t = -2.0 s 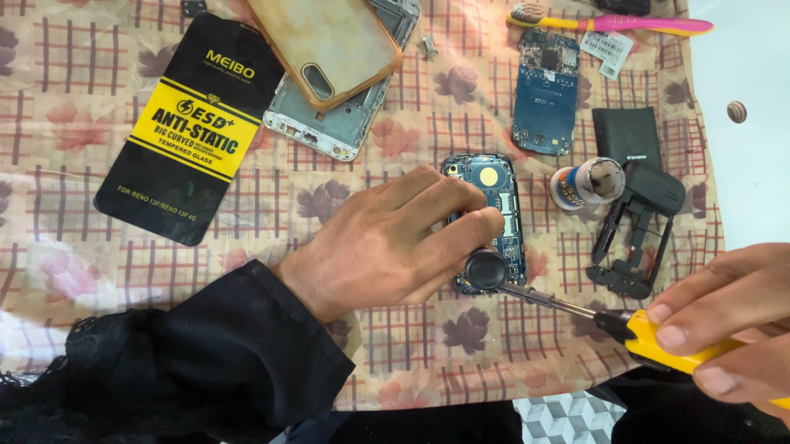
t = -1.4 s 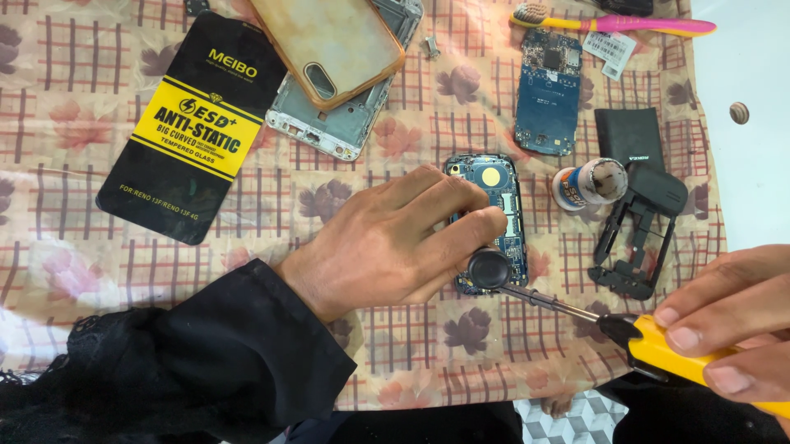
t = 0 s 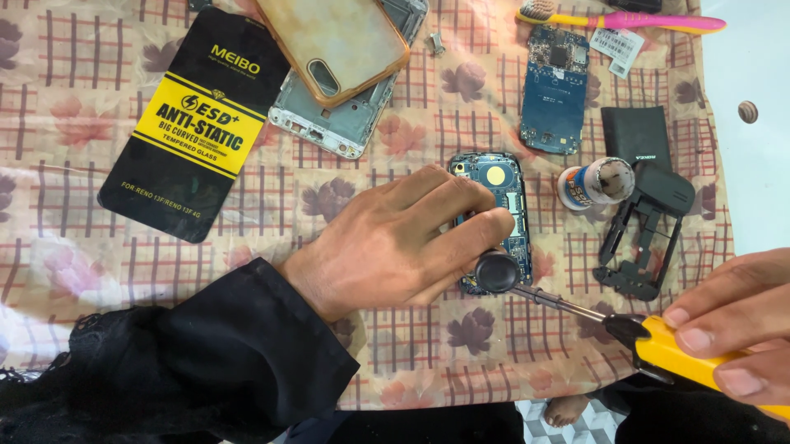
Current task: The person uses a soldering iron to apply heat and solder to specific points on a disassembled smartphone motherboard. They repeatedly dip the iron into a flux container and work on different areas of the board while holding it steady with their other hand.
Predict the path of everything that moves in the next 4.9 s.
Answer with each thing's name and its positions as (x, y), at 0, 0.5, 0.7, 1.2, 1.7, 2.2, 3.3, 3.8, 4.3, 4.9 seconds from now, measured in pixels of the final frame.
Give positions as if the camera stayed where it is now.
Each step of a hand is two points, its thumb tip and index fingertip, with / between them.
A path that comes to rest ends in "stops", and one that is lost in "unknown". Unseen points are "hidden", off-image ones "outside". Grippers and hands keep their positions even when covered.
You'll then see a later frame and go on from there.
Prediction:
right hand: (708, 379)/(726, 370) (706, 374)/(726, 367) (703, 374)/(729, 370) (702, 373)/(724, 364) (709, 355)/(719, 351) (713, 361)/(727, 355) (714, 380)/(724, 356) (694, 369)/(705, 360) (699, 379)/(717, 354) (701, 376)/(728, 363)

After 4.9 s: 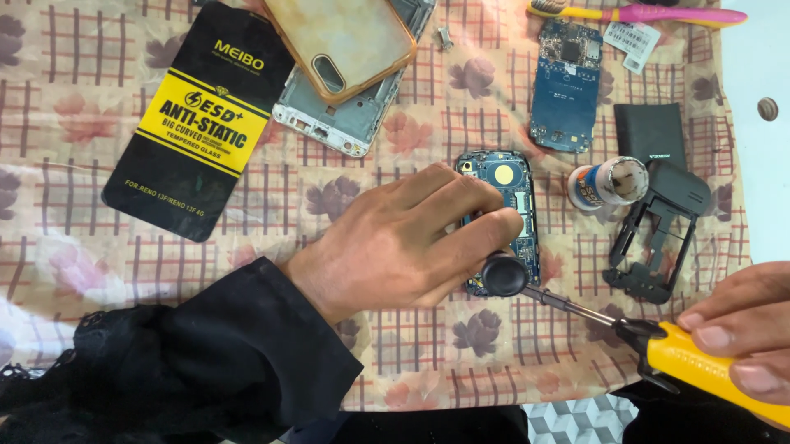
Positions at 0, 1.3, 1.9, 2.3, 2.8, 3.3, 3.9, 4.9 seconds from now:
yellow soldering iron: (665, 348) (669, 363) (658, 354) (648, 353) (639, 351) (644, 350) (644, 346) (741, 287)
left hand: (488, 249)/(506, 220) (473, 254)/(502, 223) (468, 250)/(500, 220) (464, 251)/(496, 222) (461, 254)/(492, 222) (466, 251)/(497, 223) (464, 248)/(496, 224) (472, 237)/(493, 223)
right hand: (711, 379)/(740, 367) (712, 398)/(743, 387) (707, 393)/(728, 385) (696, 381)/(721, 372) (684, 379)/(711, 373) (688, 377)/(713, 372) (721, 407)/(708, 361) (689, 319)/(751, 302)

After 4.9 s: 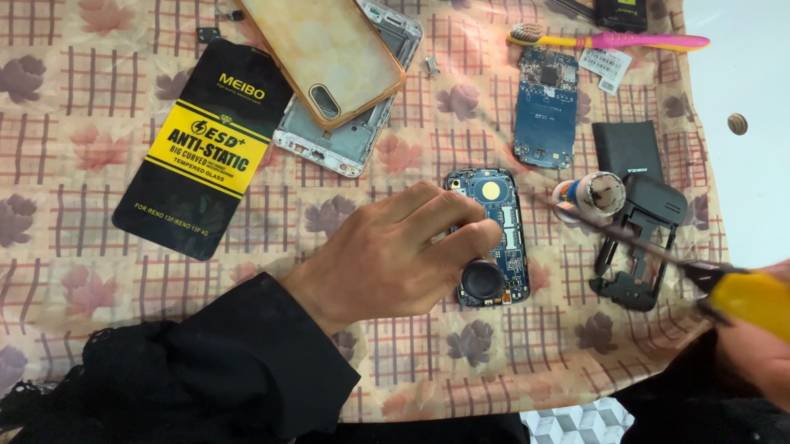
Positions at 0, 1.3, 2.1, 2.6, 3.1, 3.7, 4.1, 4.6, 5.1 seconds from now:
yellow soldering iron: (731, 294) (734, 228) (774, 276) (681, 291) (651, 297) (645, 299) (640, 302) (646, 300) (646, 298)
left hand: (466, 251)/(484, 236) (469, 246)/(485, 236) (475, 247)/(487, 236) (477, 244)/(490, 234) (476, 250)/(492, 234) (479, 258)/(493, 232) (476, 257)/(491, 236) (479, 257)/(493, 233) (484, 260)/(495, 234)
right hand: (683, 328)/(741, 309) (711, 281)/(757, 257) (726, 290)/(776, 307) (694, 304)/(729, 293) (655, 325)/(681, 290) (654, 336)/(702, 309) (728, 381)/(702, 319) (736, 364)/(699, 307) (680, 324)/(678, 304)

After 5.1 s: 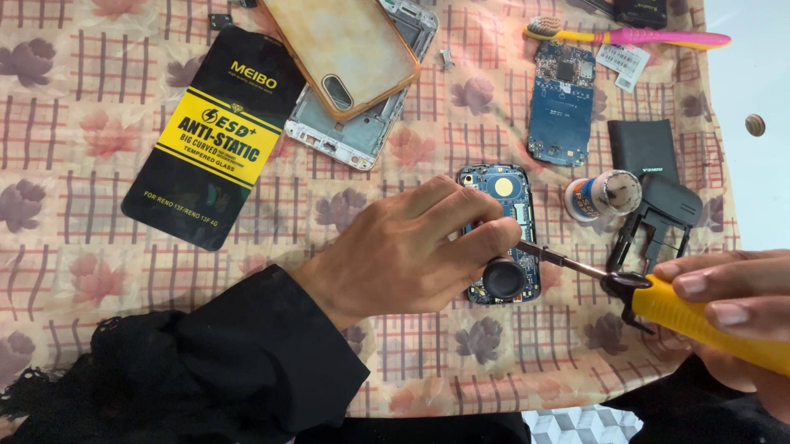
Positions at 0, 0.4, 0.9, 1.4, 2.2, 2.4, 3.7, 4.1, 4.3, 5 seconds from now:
right hand: (684, 327)/(683, 306) (692, 321)/(671, 296) (690, 322)/(671, 294) (682, 335)/(689, 295) (670, 322)/(684, 306) (677, 333)/(715, 322) (677, 328)/(716, 314) (680, 328)/(704, 315) (675, 325)/(691, 307) (680, 333)/(690, 321)

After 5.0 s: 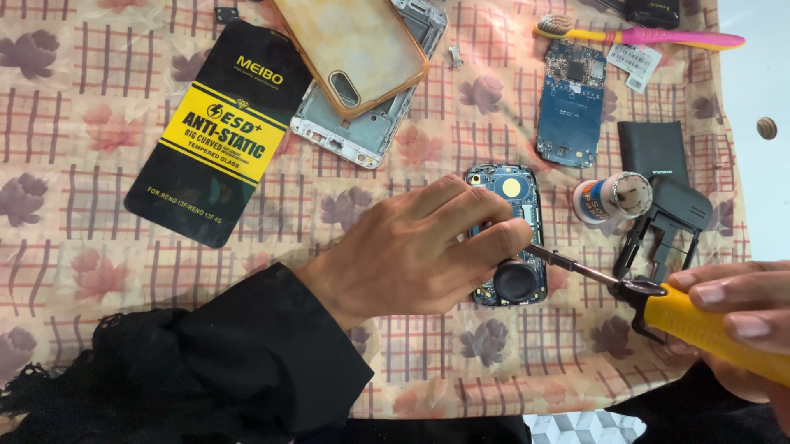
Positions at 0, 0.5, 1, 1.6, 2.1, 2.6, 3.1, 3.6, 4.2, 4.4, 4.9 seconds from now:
yellow soldering iron: (663, 308) (657, 314) (648, 314) (651, 311) (651, 312) (651, 310) (674, 278) (651, 273) (646, 268) (646, 268) (650, 273)
left hand: (505, 256)/(515, 232) (502, 256)/(505, 235) (497, 253)/(505, 236) (497, 257)/(506, 235) (499, 256)/(509, 235) (497, 255)/(506, 235) (492, 249)/(502, 237) stops
right hand: (682, 336)/(693, 324) (674, 337)/(682, 322) (679, 347)/(687, 330) (678, 340)/(687, 326) (683, 348)/(709, 332) (697, 361)/(709, 332) (666, 322)/(712, 284) (676, 316)/(689, 293) (675, 299)/(685, 280) (669, 303)/(687, 278) (670, 326)/(694, 290)

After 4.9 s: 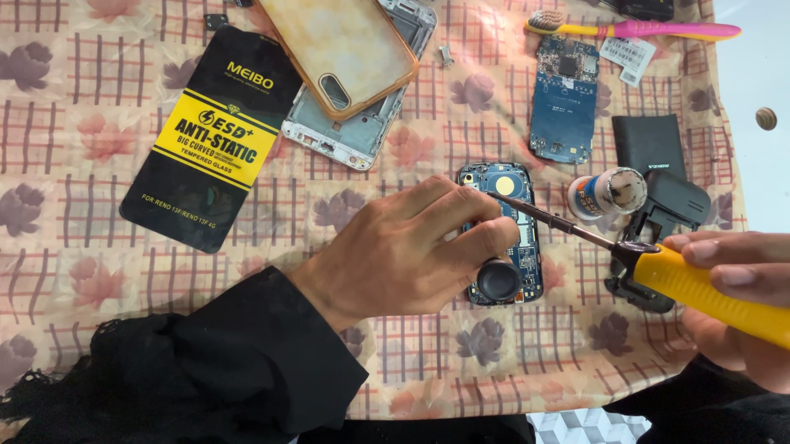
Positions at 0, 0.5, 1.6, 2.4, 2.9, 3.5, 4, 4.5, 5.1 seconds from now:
right hand: (674, 321)/(698, 284) (670, 315)/(702, 280) (682, 328)/(709, 285) (676, 336)/(688, 297) (677, 335)/(688, 298) (685, 355)/(697, 315) (672, 340)/(692, 294) (685, 309)/(704, 273) (682, 325)/(719, 280)

